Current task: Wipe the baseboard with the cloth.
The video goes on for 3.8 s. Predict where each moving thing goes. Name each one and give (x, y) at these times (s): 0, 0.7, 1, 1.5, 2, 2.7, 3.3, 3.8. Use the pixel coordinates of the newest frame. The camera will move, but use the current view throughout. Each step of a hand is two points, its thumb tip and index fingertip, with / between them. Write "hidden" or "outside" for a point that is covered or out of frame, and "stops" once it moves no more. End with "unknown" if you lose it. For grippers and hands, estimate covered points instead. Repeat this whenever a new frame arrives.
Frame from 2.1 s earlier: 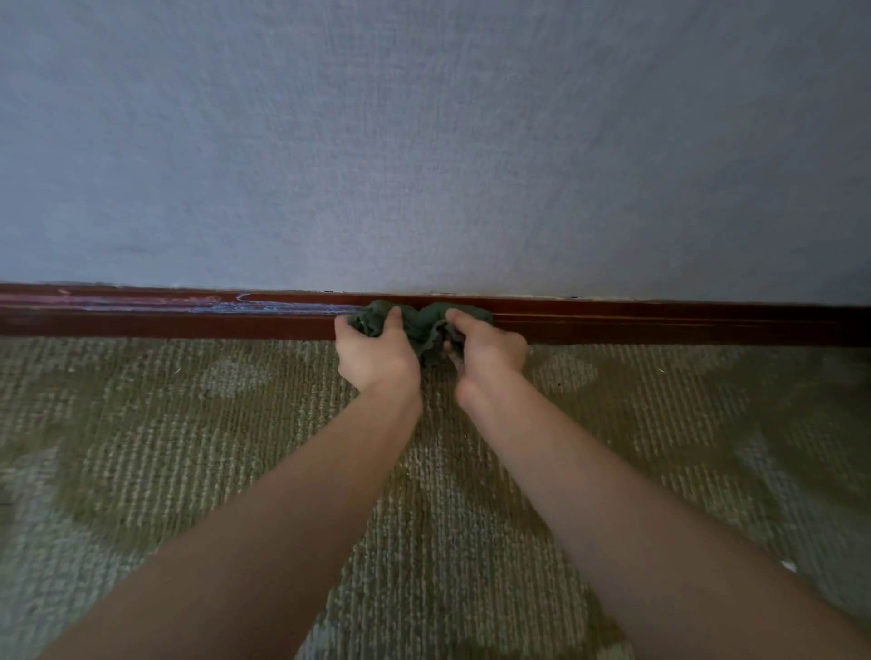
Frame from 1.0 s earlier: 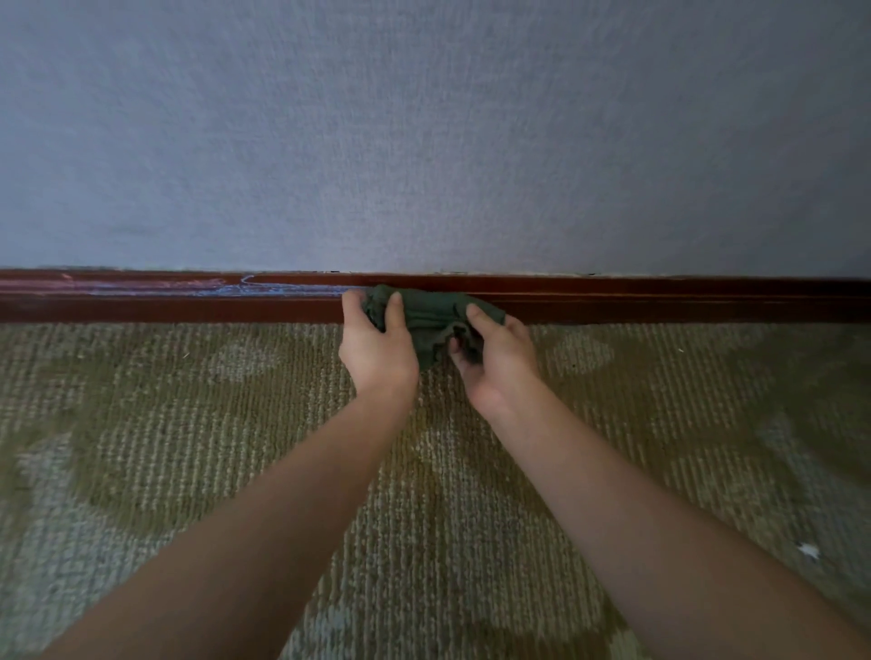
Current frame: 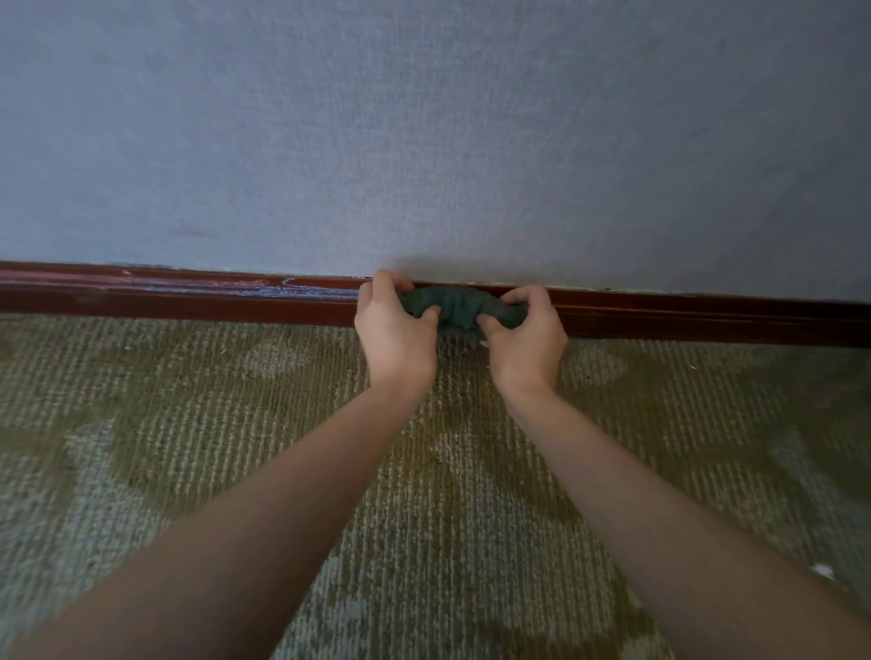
dark green cloth: (460, 308) (456, 310) (409, 308) (412, 308) (410, 306) (430, 328) (373, 319) (368, 308)
left hand: (426, 305)/(406, 286) (420, 308)/(409, 307) (375, 306)/(362, 305) (375, 301)/(364, 305) (378, 299)/(367, 301) (394, 316)/(371, 307) (337, 315)/(322, 304) (344, 301)/(318, 304)
right hand: (482, 313)/(498, 298) (479, 311)/(495, 309) (437, 306)/(448, 305) (434, 301)/(452, 302) (436, 302)/(449, 303) (450, 328)/(461, 323) (397, 324)/(409, 314) (384, 307)/(398, 298)

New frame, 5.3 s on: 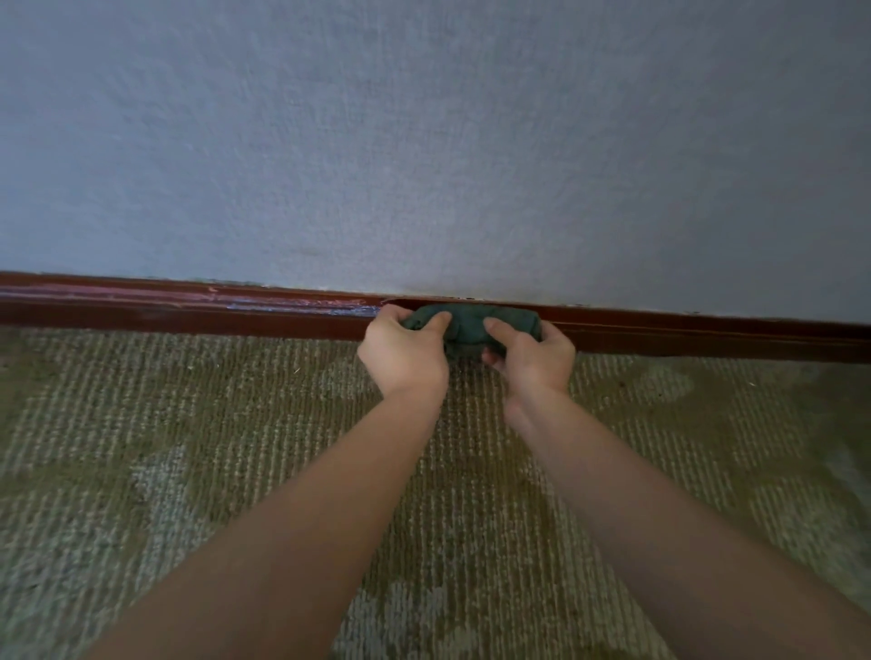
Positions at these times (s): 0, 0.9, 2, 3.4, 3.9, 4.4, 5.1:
dark green cloth: (471, 325) (440, 324) (449, 325) (423, 324) (401, 320) (422, 321) (378, 339)
left hand: (439, 307)/(425, 321) (432, 310)/(407, 318) (419, 317)/(402, 298) (373, 324)/(377, 337) (347, 324)/(353, 340) (367, 325)/(375, 338) (325, 348)/(326, 345)
right hand: (485, 318)/(496, 314) (463, 322)/(476, 319) (466, 321)/(482, 324) (450, 349)/(446, 330) (428, 342)/(421, 316) (449, 338)/(442, 316) (427, 362)/(418, 335)

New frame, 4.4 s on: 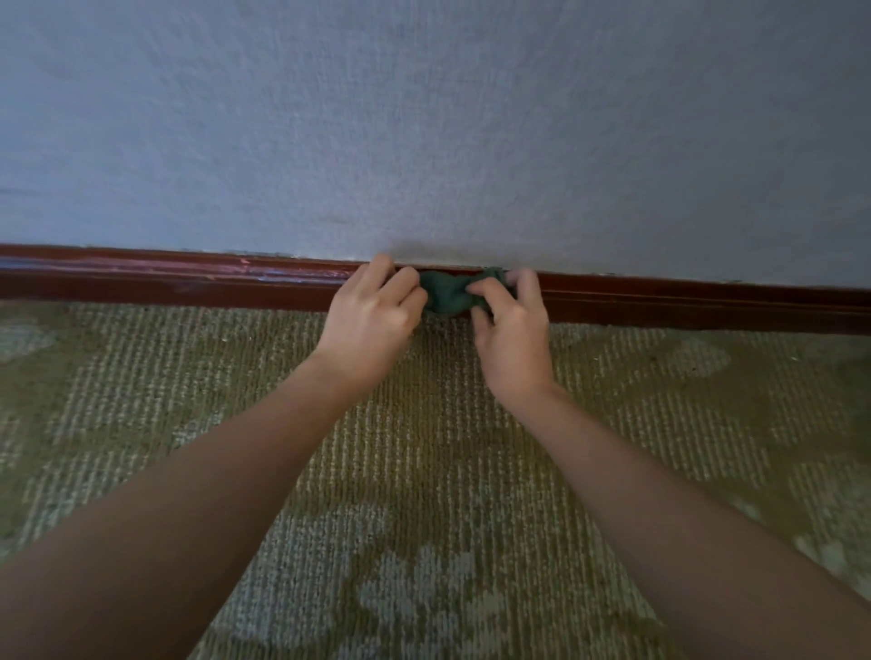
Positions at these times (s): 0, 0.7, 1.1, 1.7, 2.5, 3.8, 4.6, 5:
dark green cloth: (449, 291) (406, 308) (383, 284) (375, 284) (360, 296) (348, 292) (249, 276) (271, 277)
left hand: (395, 296)/(402, 309) (355, 316)/(356, 313) (341, 286)/(343, 287) (327, 290)/(330, 291) (310, 291)/(315, 304) (296, 291)/(305, 296) (206, 282)/(214, 276) (224, 279)/(235, 276)
right hand: (476, 309)/(469, 287) (454, 332)/(446, 304) (434, 307)/(418, 285) (427, 307)/(406, 283) (410, 316)/(387, 289) (391, 318)/(376, 291) (305, 306)/(279, 280) (320, 302)/(297, 276)

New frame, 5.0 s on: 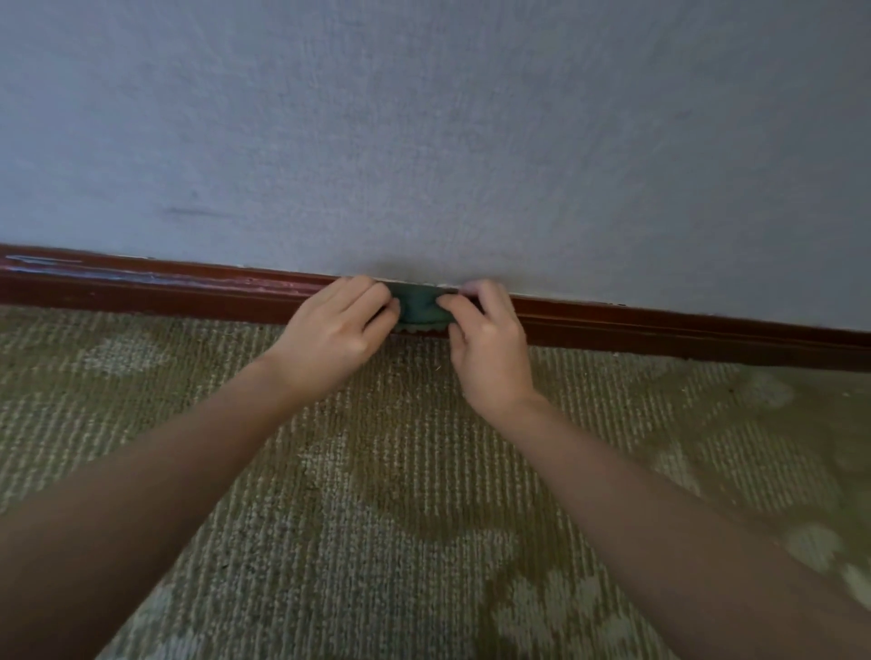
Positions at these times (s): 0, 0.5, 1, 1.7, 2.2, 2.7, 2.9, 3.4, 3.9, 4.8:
dark green cloth: (419, 305) (451, 308) (444, 315) (434, 318) (395, 342) (329, 336) (338, 306) (309, 298) (315, 297) (357, 307)
left hand: (379, 305)/(382, 303) (408, 307)/(415, 305) (404, 319)/(412, 314) (383, 321)/(391, 319) (335, 339)/(349, 339) (251, 356)/(276, 341) (275, 316)/(291, 313) (250, 315)/(267, 304) (252, 312)/(269, 303) (293, 318)/(309, 309)
right hand: (460, 331)/(443, 305) (498, 330)/(480, 304) (489, 343)/(472, 310) (474, 351)/(457, 311) (446, 387)/(422, 346) (392, 360)/(370, 314) (398, 338)/(374, 301) (359, 334)/(343, 304) (370, 339)/(348, 302) (406, 340)/(386, 306)

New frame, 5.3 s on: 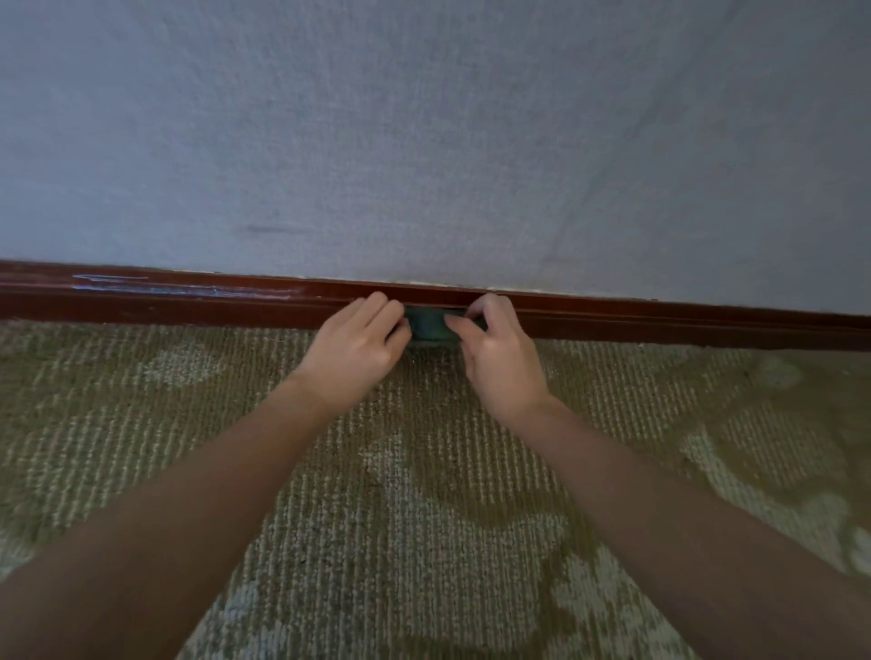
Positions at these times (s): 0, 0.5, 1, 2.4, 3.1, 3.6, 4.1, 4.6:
dark green cloth: (430, 325) (393, 318) (376, 328) (284, 302) (301, 303) (297, 309) (264, 310) (259, 311)
left hand: (379, 332)/(391, 326) (347, 313)/(349, 324) (320, 329)/(326, 346) (225, 302)/(246, 301) (231, 322)/(255, 301) (246, 305)/(261, 307) (217, 306)/(226, 309) (208, 308)/(222, 308)
right hand: (471, 351)/(456, 321) (422, 316)/(418, 302) (417, 346)/(401, 321) (348, 332)/(323, 302) (352, 333)/(331, 304) (350, 338)/(328, 321) (318, 333)/(302, 316) (314, 334)/(294, 316)

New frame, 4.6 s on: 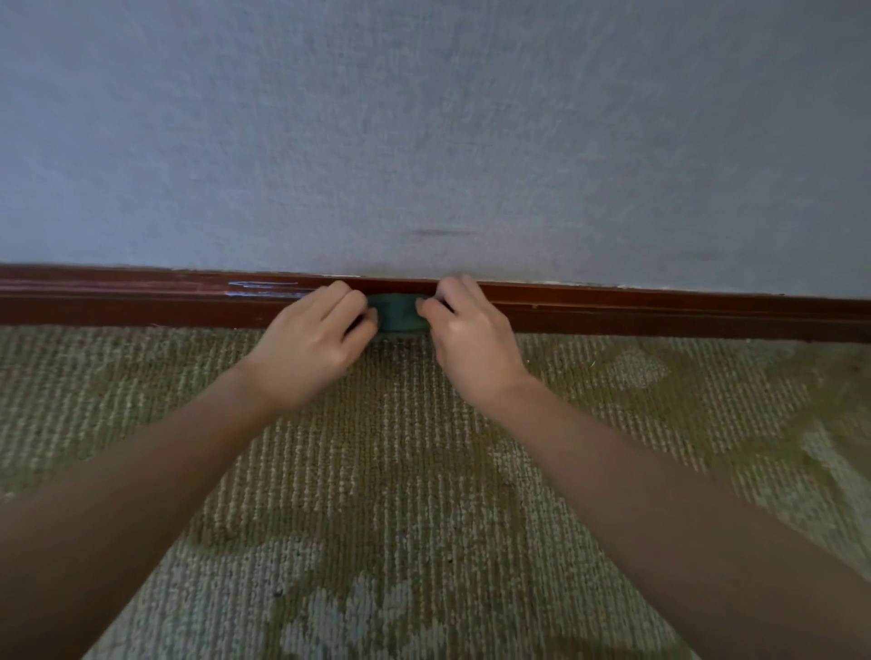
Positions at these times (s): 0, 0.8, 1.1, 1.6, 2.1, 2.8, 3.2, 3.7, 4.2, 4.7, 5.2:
dark green cloth: (397, 313) (396, 302) (375, 303) (354, 304) (332, 314) (373, 306) (355, 305) (362, 307) (378, 308) (359, 308) (363, 308)
left hand: (354, 311)/(361, 311) (346, 299)/(357, 296) (325, 302)/(339, 295) (306, 303)/(314, 298) (290, 312)/(300, 307) (326, 302)/(336, 298) (304, 301)/(314, 298) (313, 303)/(325, 300) (325, 305)/(335, 301) (306, 304)/(316, 300) (305, 304)/(320, 303)
right hand: (448, 335)/(432, 318) (450, 332)/(433, 306) (432, 334)/(412, 309) (407, 327)/(390, 308) (388, 333)/(370, 310) (429, 342)/(409, 306) (411, 339)/(390, 307) (421, 335)/(404, 307) (432, 336)/(411, 306) (418, 333)/(396, 308) (419, 333)/(396, 306)

